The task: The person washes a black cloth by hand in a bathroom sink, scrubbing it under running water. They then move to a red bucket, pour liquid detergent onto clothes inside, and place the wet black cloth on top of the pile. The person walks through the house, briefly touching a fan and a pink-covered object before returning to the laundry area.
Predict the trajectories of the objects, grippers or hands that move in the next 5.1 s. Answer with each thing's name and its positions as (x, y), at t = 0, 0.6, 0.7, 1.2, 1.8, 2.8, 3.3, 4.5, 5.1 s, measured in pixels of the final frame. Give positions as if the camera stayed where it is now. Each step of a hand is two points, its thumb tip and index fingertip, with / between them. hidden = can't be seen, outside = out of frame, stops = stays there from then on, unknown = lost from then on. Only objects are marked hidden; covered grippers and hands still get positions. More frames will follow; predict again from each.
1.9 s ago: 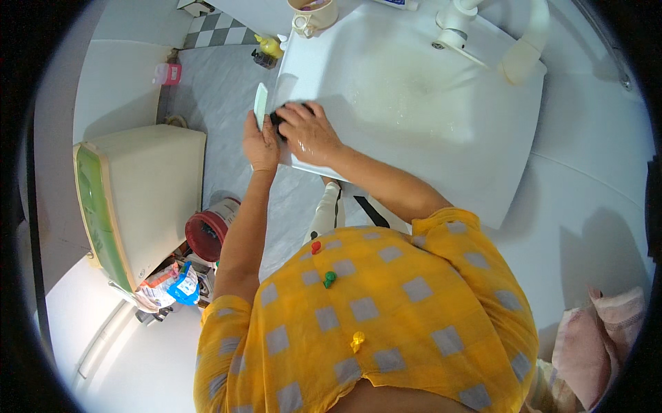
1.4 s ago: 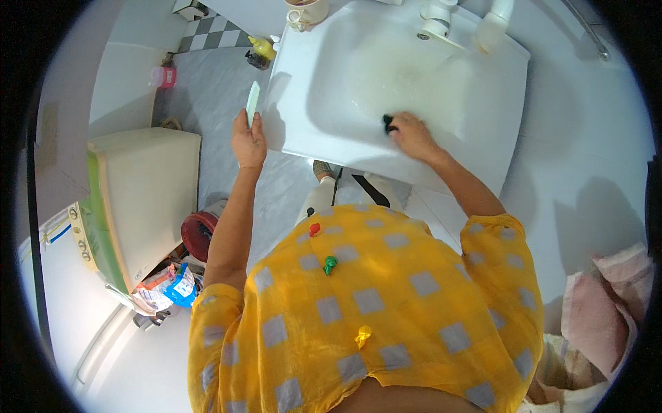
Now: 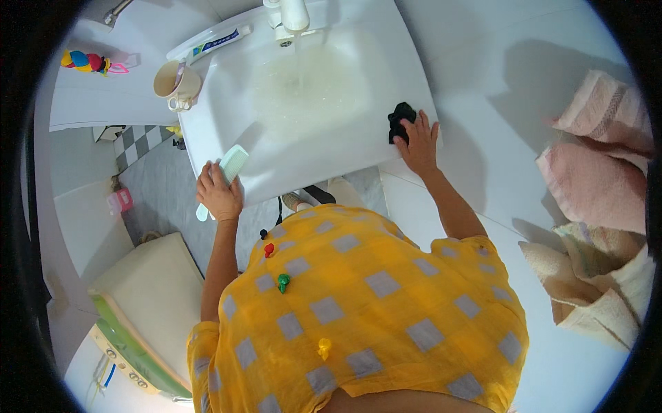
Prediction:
black cloth: (400, 121) (375, 55) (359, 69) (333, 87) (329, 79) (374, 76) (348, 99) (266, 81) (248, 96)
white faucet lever: (304, 34) (304, 34) (304, 34) (318, 23) (298, 22) stops
right hand: (397, 138)/(402, 123) (372, 74)/(370, 65) (360, 80)/(358, 76) (307, 33)/(309, 38) (333, 79)/(330, 74) (388, 82)/(383, 73) (328, 116)/(319, 108) (255, 100)/(250, 83) (240, 89)/(239, 74)

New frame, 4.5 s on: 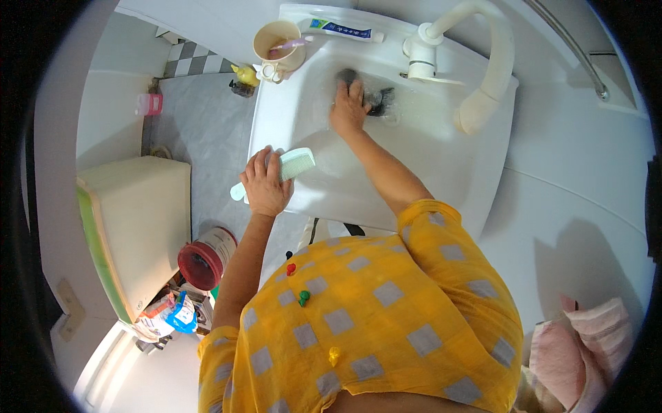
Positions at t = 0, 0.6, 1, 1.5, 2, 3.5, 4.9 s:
black cloth: (364, 95) (340, 99) (343, 140) (387, 159) (337, 170) (437, 190) (437, 190)
pale green comb: (282, 169) (283, 169) (283, 168) (282, 168) (284, 164) (340, 145) hidden
left hand: (285, 178)/(278, 153) (286, 178)/(278, 153) (287, 177)/(278, 152) (285, 178)/(277, 153) (286, 177)/(276, 152) (343, 143)/(350, 138) (286, 167)/(291, 163)
right hand: (341, 102)/(346, 83) (334, 84)/(341, 70) (347, 125)/(343, 119) (392, 154)/(388, 144) (331, 162)/(330, 146) (353, 172)/(350, 169) unknown

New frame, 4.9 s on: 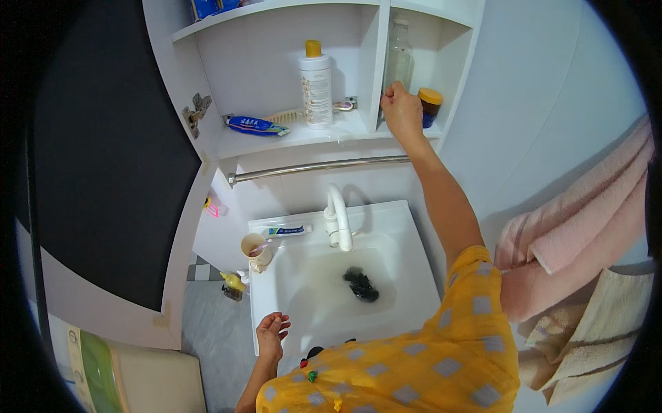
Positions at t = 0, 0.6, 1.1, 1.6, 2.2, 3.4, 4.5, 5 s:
black cloth: (361, 285) (361, 285) (361, 285) (324, 280) (348, 277) (324, 294) (317, 300) (338, 296)
left hand: (278, 318)/(281, 315) (283, 317)/(286, 315) (282, 319)/(285, 317) (311, 284)/(319, 289) (327, 288)/(334, 290) (320, 289)/(334, 293) (324, 290)/(333, 291) (326, 296)/(335, 300)
right hand: (384, 96)/(390, 97) (384, 106)/(392, 108) (373, 259)/(378, 250) (322, 288)/(325, 288) (352, 261)/(360, 256) (325, 291)/(327, 290) (317, 297)/(325, 297) (342, 288)/(345, 285)

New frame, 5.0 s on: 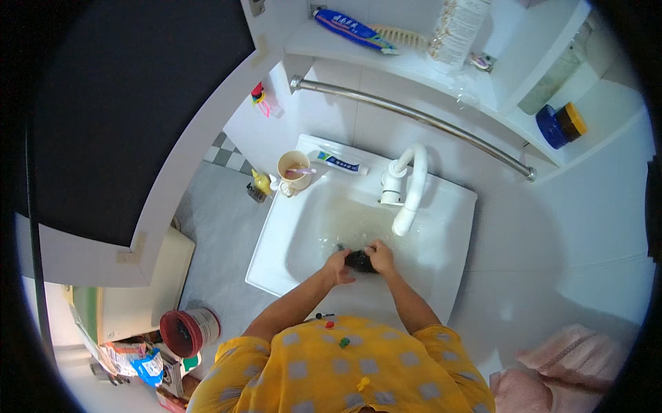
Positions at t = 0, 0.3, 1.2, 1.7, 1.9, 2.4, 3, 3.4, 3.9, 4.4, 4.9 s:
black cloth: (359, 261) (335, 266) (345, 261) (364, 261) (363, 266) (369, 253) (381, 266) (379, 249) (390, 247) (394, 251) (386, 245)
left hand: (346, 249)/(352, 256) (343, 242)/(355, 246) (346, 244)/(352, 248) (361, 239)/(367, 248) (356, 239)/(363, 245) (362, 232)/(359, 226) (391, 270)/(389, 271) (384, 259)/(379, 256) (402, 263)/(394, 268) (403, 271)/(389, 269) (394, 259)/(392, 251)
right hand: (366, 247)/(371, 245) (332, 257)/(335, 257) (346, 251)/(349, 251) (366, 242)/(365, 247) (358, 244)/(361, 252) (366, 241)/(362, 225) (366, 233)/(360, 233) (370, 221)/(367, 226) (398, 239)/(369, 218) (379, 232)/(379, 230) (371, 229)/(371, 229)

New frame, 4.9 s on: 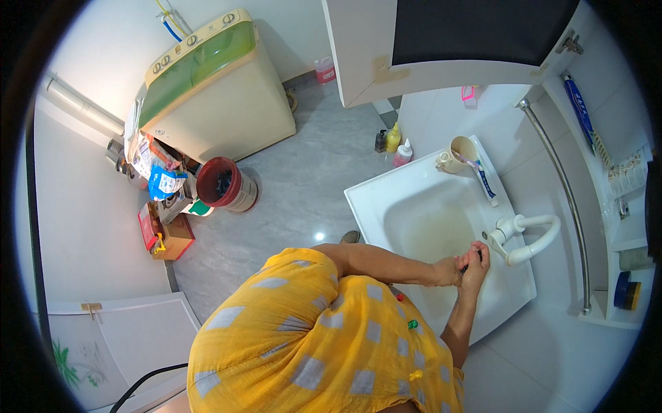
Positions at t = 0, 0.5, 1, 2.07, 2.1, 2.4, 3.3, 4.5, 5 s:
black cloth: (464, 267) (456, 267) (453, 252) (236, 187) (233, 187) (206, 199) (217, 288) (196, 264) (166, 256)
left hand: (460, 282)/(463, 275) (450, 278)/(450, 271) (443, 262)/(445, 248) (217, 189)/(226, 190) (214, 190)/(223, 191) (187, 200)/(197, 194) (213, 278)/(219, 272) (199, 254)/(202, 255) (172, 251)/(173, 250)
right hand: (474, 245)/(474, 245) (466, 246)/(467, 244) (455, 253)/(456, 246) (255, 177)/(259, 174) (251, 175)/(255, 172) (223, 180)/(225, 179) (284, 215)/(287, 214) (239, 211)/(245, 212) (242, 203)/(248, 205)

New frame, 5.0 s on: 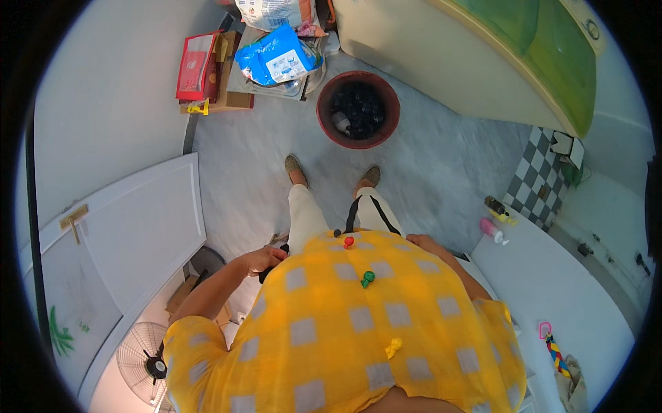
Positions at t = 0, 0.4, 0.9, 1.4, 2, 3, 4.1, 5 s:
black cloth: (271, 267) (247, 223) (263, 148) (290, 174) (289, 136) (301, 119) (305, 133) (304, 128)
white light bulb: (341, 123) (341, 123) (341, 123) (341, 123) (341, 123) (347, 99) (312, 102) (343, 98)
left hand: (286, 266)/(289, 266) (259, 215)/(259, 216) (264, 134)/(266, 136) (289, 160)/(291, 161) (288, 125)/(290, 126) (307, 110)/(307, 112) (308, 125)/(318, 115) (312, 122)/(313, 101)
right hand: (403, 247)/(405, 248) (368, 249)/(370, 247) (364, 209)/(368, 211) (379, 143)/(382, 141) (369, 126)/(371, 125) (341, 97)/(345, 88) (326, 94)/(329, 81) (350, 97)/(355, 80)

